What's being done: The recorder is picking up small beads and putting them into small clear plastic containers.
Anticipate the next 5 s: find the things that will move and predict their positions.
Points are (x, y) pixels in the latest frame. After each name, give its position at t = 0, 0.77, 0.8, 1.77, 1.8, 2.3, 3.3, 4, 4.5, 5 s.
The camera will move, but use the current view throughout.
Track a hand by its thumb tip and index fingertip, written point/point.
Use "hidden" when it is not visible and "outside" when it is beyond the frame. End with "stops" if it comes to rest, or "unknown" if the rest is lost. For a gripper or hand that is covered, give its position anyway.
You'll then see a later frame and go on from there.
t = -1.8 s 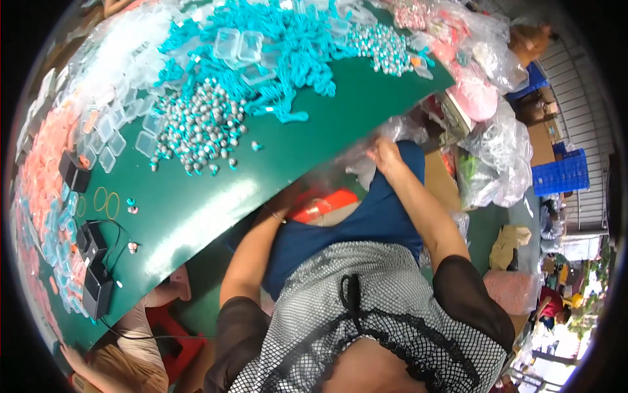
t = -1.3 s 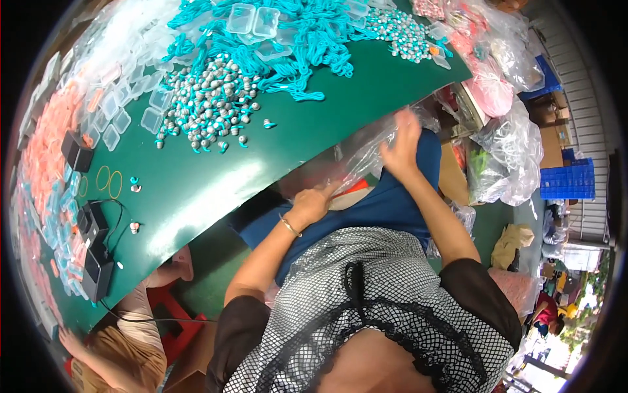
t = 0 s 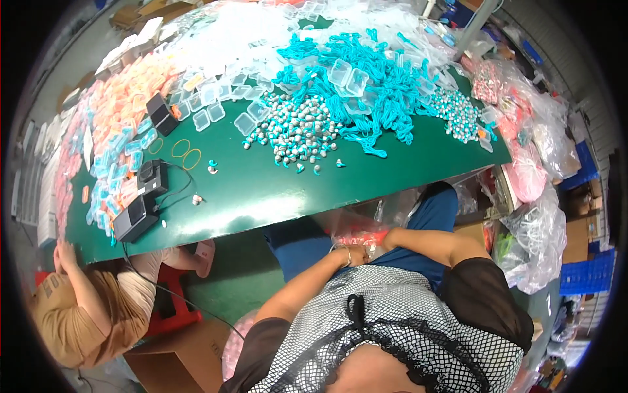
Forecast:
clear plastic bag: (365, 222) (355, 218) (355, 218) (367, 216) (370, 215) (379, 223) stops
small clear hinged container: (348, 77) (348, 77) (348, 77) (344, 79) (343, 78) (377, 102) (397, 164) (396, 161) (397, 177) (387, 171)
coiled teal cord: hidden hidden hidden hidden hidden hidden (370, 151) (370, 151) (371, 152) (390, 177)
left hand: (368, 264)/(365, 263) (324, 247)/(317, 245) (323, 248)/(316, 246) (369, 235)/(370, 222) (376, 236)/(378, 223) (337, 170)/(334, 162) (356, 176)/(356, 171) (397, 179)/(394, 172) (397, 190)/(390, 170) (387, 196)/(379, 173)
right hand: (389, 251)/(385, 246) (342, 260)/(337, 260) (340, 260)/(335, 259) (361, 97)/(349, 89) (357, 88)/(344, 81) (384, 107)/(379, 100) (441, 134)/(442, 129) (407, 173)/(406, 170) (373, 158)/(373, 150) (399, 178)/(399, 172)

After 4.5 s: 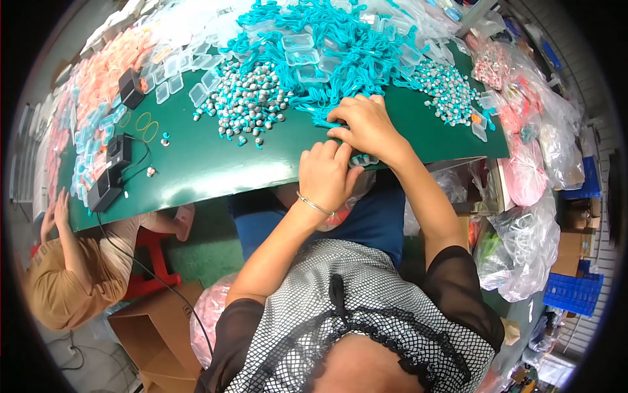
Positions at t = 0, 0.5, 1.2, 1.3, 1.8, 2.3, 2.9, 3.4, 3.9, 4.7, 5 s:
small clear hinged container: (359, 154) (346, 146) (351, 151) (347, 152) (352, 158) (347, 152) (322, 168) (190, 166) stops
small clear hinged container: (300, 49) (300, 49) (300, 49) (300, 49) (300, 49) (300, 49) (300, 49) (301, 53) (334, 139) stops
coiled teal cord: (329, 124) (345, 154) (351, 158) (347, 155) (352, 158) (346, 150) (256, 156) (189, 166) stops
left hand: (358, 169)/(350, 146) (346, 174)/(337, 148) (345, 178)/(335, 141) (342, 173)/(329, 128) (349, 168)/(339, 147) (342, 164)/(333, 149) (321, 176)/(314, 162) (201, 170)/(188, 160) (266, 142)/(263, 141) (288, 152)/(286, 145) (319, 147)/(317, 140)
right hand: (334, 131)/(335, 121) (360, 155)/(360, 149) (357, 141)/(356, 129) (357, 140)/(357, 131) (360, 168)/(358, 147) (356, 165)/(356, 139) (332, 172)/(327, 157) (320, 67)/(315, 60) (346, 161)/(343, 157) (402, 121)/(403, 119) (387, 130)/(389, 128)

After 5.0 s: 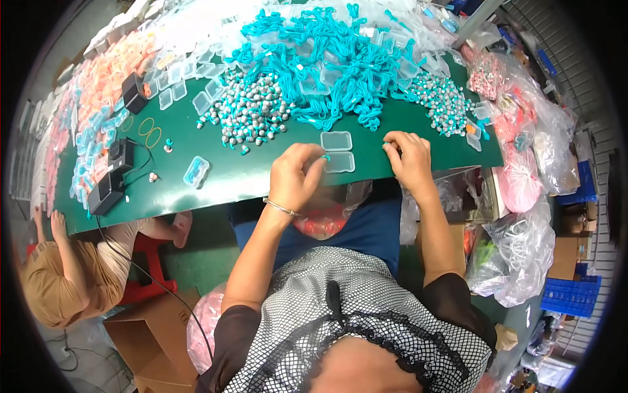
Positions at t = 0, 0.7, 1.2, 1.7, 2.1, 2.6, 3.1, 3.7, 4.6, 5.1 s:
small clear hinged container: (338, 151) (336, 155) (336, 156) (335, 157) (337, 157) (339, 164) (341, 164) (343, 167) (218, 177) (217, 178)
small clear hinged container: (313, 84) (313, 84) (313, 84) (313, 84) (313, 84) (313, 84) (313, 84) (313, 84) (319, 97) (338, 157)
coiled teal cord: hidden hidden (335, 124) (335, 163) (339, 162) (339, 165) (341, 168) (343, 167) (219, 176) (217, 178)
left hand: (320, 161)/(318, 154) (335, 176)/(330, 158) (334, 182)/(329, 154) unknown
right hand: (385, 145)/(387, 143) (349, 147)/(348, 143) (344, 130)/(340, 121) (347, 167)/(347, 157) (346, 150)/(343, 137) (350, 154)/(352, 145) (351, 151)/(353, 145) (348, 174)/(348, 162) (332, 116)/(331, 107) (348, 181)/(346, 172)

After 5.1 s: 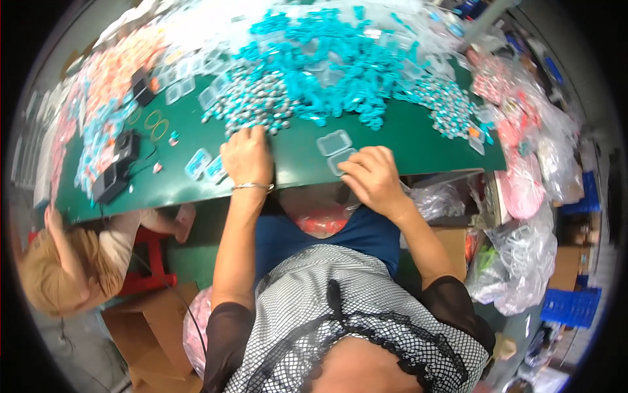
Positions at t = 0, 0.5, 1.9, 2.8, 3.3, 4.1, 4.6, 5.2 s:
small clear hinged container: (339, 152) (334, 153) (336, 158) (333, 157) (330, 168) (240, 167) stops
small clear hinged container: hidden hidden hidden hidden hidden (343, 68) (364, 68) (344, 145)
coiled teal cord: hidden hidden (308, 120) (330, 165) (327, 168) (237, 168) stops
left hand: (259, 138)/(259, 135) (261, 140)/(260, 130) (335, 181)/(328, 157) (330, 182)/(323, 153) (326, 178)/(320, 164) (250, 168)/(238, 157) (254, 143)/(252, 138) (296, 158)/(299, 151)
right hand: (348, 176)/(345, 167) (433, 114)/(433, 112) (322, 123)/(324, 119) (342, 148)/(340, 135) (337, 171)/(334, 157) (358, 85)/(353, 81) (379, 80)/(379, 75) (361, 158)/(365, 155)

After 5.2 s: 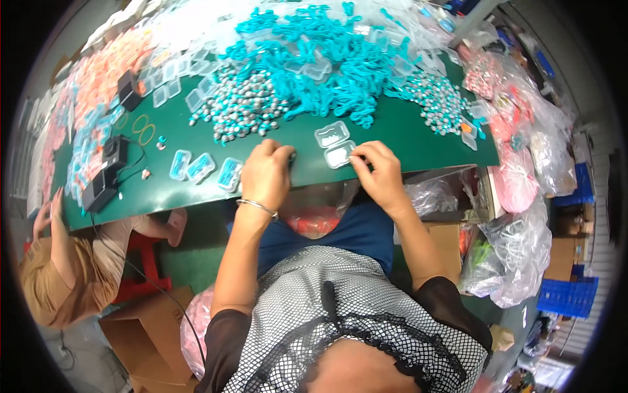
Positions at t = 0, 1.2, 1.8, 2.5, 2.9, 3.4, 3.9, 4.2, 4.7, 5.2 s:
small clear hinged container: (336, 144) (333, 145) (329, 139) (333, 143) (326, 149) (327, 148) (326, 148) (327, 148) (332, 159) (307, 158)
coiled teal cord: hidden hidden hidden hidden hidden (345, 105) (329, 157) (331, 155) (332, 159) (307, 158)
left hand: (286, 158)/(290, 151) (332, 161)/(327, 157) (335, 168)/(328, 146) (333, 170)/(328, 147) (323, 174)/(318, 150) (325, 175)/(318, 150) (326, 176)/(320, 150) (326, 174)/(321, 150) (327, 173)/(321, 147) (303, 172)/(293, 160)
right hand: (353, 157)/(357, 154) (348, 161)/(346, 157) (345, 138)/(342, 133) (345, 155)/(342, 151) (355, 121)/(350, 107) (353, 109)/(352, 104) (340, 155)/(337, 150) (339, 139)/(335, 130) (343, 165)/(340, 149) (323, 136)/(321, 124)

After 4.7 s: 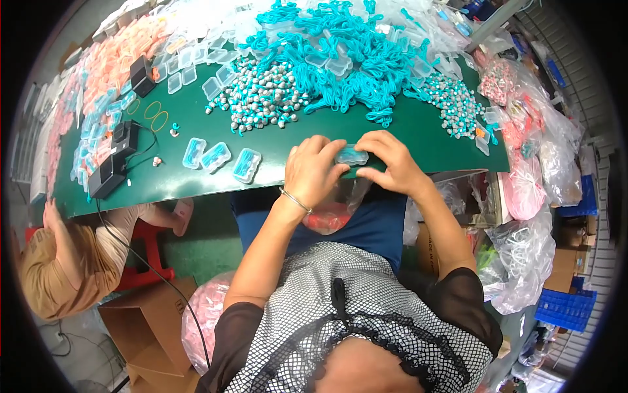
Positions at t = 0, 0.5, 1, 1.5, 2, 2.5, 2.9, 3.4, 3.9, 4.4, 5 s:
small clear hinged container: (350, 155) (327, 153) (266, 156) stops
small clear hinged container: (336, 65) (336, 65) (337, 65) (347, 144) (348, 144) (348, 144) (348, 144) (348, 144) (348, 144) (348, 141) (335, 144)
coiled teal cord: (350, 155) (327, 153) (266, 154) stops
left hand: (345, 169)/(340, 143) (321, 166)/(312, 154) (267, 167)/(258, 153) (278, 125)/(273, 124) (283, 131)/(287, 123) (321, 154)/(321, 146) (332, 159)/(330, 151) (335, 159)/(334, 151) (339, 156)/(336, 149) (343, 158)/(338, 153) (332, 168)/(328, 146)
right hand: (360, 162)/(359, 146) (343, 132)/(341, 119) (353, 79)/(353, 70) (360, 162)/(358, 153) (429, 99)/(430, 92) (434, 95)/(441, 85) (410, 113)/(413, 110) (400, 116)/(394, 110) (382, 135)/(380, 126) (358, 154)/(353, 149) (468, 126)/(469, 113)

